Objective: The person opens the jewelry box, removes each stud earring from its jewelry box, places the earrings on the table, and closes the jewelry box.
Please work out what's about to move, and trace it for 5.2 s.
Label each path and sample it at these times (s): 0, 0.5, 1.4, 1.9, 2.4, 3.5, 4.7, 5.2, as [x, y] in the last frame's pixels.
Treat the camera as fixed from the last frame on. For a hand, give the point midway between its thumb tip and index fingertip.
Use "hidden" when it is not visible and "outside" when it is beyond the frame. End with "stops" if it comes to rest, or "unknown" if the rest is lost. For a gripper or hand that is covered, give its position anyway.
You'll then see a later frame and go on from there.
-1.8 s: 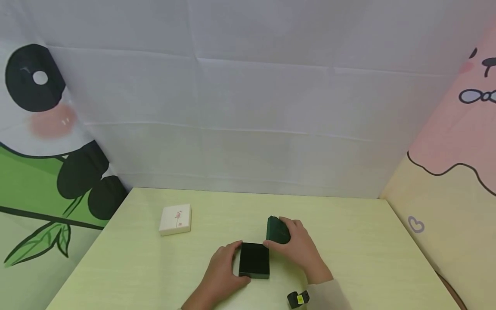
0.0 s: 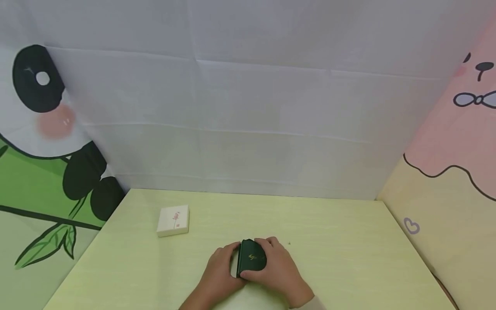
dark green box lid with gold lettering: [252, 256] [250, 257] [250, 257] [252, 258] hidden [251, 258] [255, 250] [263, 239]
dark green box base with black insert: [239, 265] [240, 275] [241, 275] [243, 276] [244, 276] [244, 276] [254, 268] [263, 256]
left hand: [238, 257] [238, 257] [237, 256] [237, 258] [237, 258] [237, 258] [242, 250] [248, 239]

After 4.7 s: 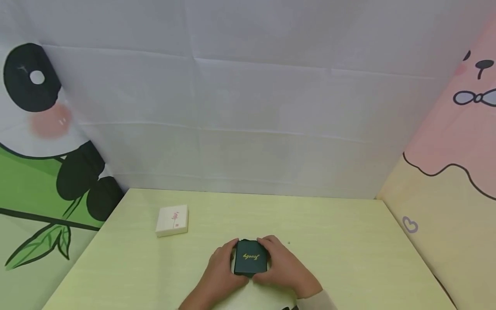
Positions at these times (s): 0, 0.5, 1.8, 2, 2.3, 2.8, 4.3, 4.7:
dark green box lid with gold lettering: [251, 257] [259, 245] [276, 217] [277, 218] [277, 218] [277, 218] [276, 222] [276, 222]
dark green box base with black insert: [250, 275] [258, 263] [277, 231] [277, 231] [277, 232] [276, 232] [275, 237] [275, 237]
left hand: [238, 255] [245, 244] [263, 218] [264, 219] [263, 219] [261, 220] [165, 219] [165, 220]
right hand: [248, 255] [256, 244] [274, 217] [274, 219] [273, 219] [274, 216] [194, 224] [184, 222]

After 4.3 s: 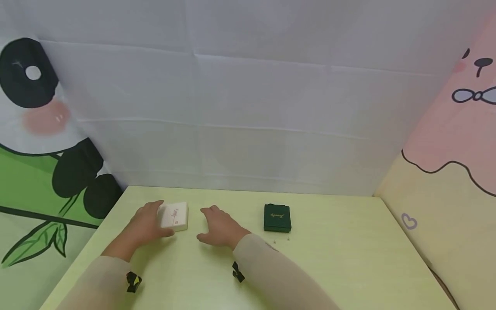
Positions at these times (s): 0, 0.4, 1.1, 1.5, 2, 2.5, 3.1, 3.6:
white box lid with pink flower print: [174, 215] [175, 215] [173, 217] [172, 221] [179, 226] [198, 238] [221, 254] [232, 261]
white box base with black insert: [177, 229] [176, 229] [174, 231] [170, 237] [174, 243] [192, 256] [215, 273] [227, 282]
left hand: [163, 217] [162, 218] [162, 221] [162, 224] [167, 229] [185, 237] [208, 253] [220, 259]
right hand: [193, 222] [183, 220] [175, 224] [175, 224] [180, 224] [197, 235] [219, 250] [229, 258]

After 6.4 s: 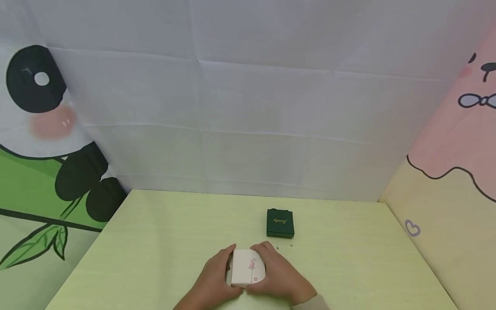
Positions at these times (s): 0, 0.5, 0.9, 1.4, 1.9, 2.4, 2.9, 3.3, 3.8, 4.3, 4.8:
white box lid with pink flower print: [248, 266] [245, 273] [245, 271] [254, 261] [259, 255] [280, 241] [302, 224] [306, 218] [310, 220] [307, 235] [308, 234]
white box base with black insert: [239, 286] [238, 291] [238, 290] [243, 284] [250, 278] [252, 268] [250, 268] [248, 269] [247, 270] [244, 277] [244, 277]
left hand: [234, 264] [233, 268] [232, 268] [235, 266] [237, 265] [238, 265] [235, 265] [233, 266] [233, 267] [229, 273] [229, 273]
right hand: [240, 268] [238, 271] [240, 270] [246, 262] [248, 252] [269, 240] [294, 224] [299, 220] [304, 221] [304, 233] [304, 232]

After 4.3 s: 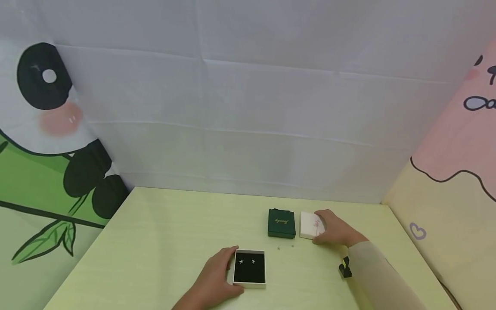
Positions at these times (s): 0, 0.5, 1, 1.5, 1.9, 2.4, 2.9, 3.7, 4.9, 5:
white box lid with pink flower print: [312, 225] [313, 224] [320, 205] stops
white box base with black insert: [250, 269] [249, 269] [249, 269] [249, 269] [252, 264] [258, 252] stops
small silver stud earring: [253, 262] [253, 262] [253, 262] [253, 262] [253, 262] [253, 262] [253, 262] [253, 262] [258, 248] [258, 248]
left hand: [235, 265] [235, 265] [235, 265] [235, 265] [237, 261] [244, 250] stops
right hand: [306, 226] [306, 224] [302, 213] [273, 233] [257, 242] [258, 237] [255, 241] [254, 244] stops

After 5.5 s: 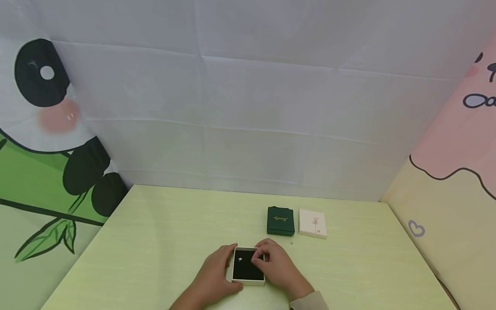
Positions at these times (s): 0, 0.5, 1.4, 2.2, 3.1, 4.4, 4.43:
small silver stud earring: [252, 259] [253, 259] [259, 245] [251, 238] stops
right hand: [246, 260] [247, 258] [253, 244] [245, 236] [248, 239] [233, 256] [233, 256]

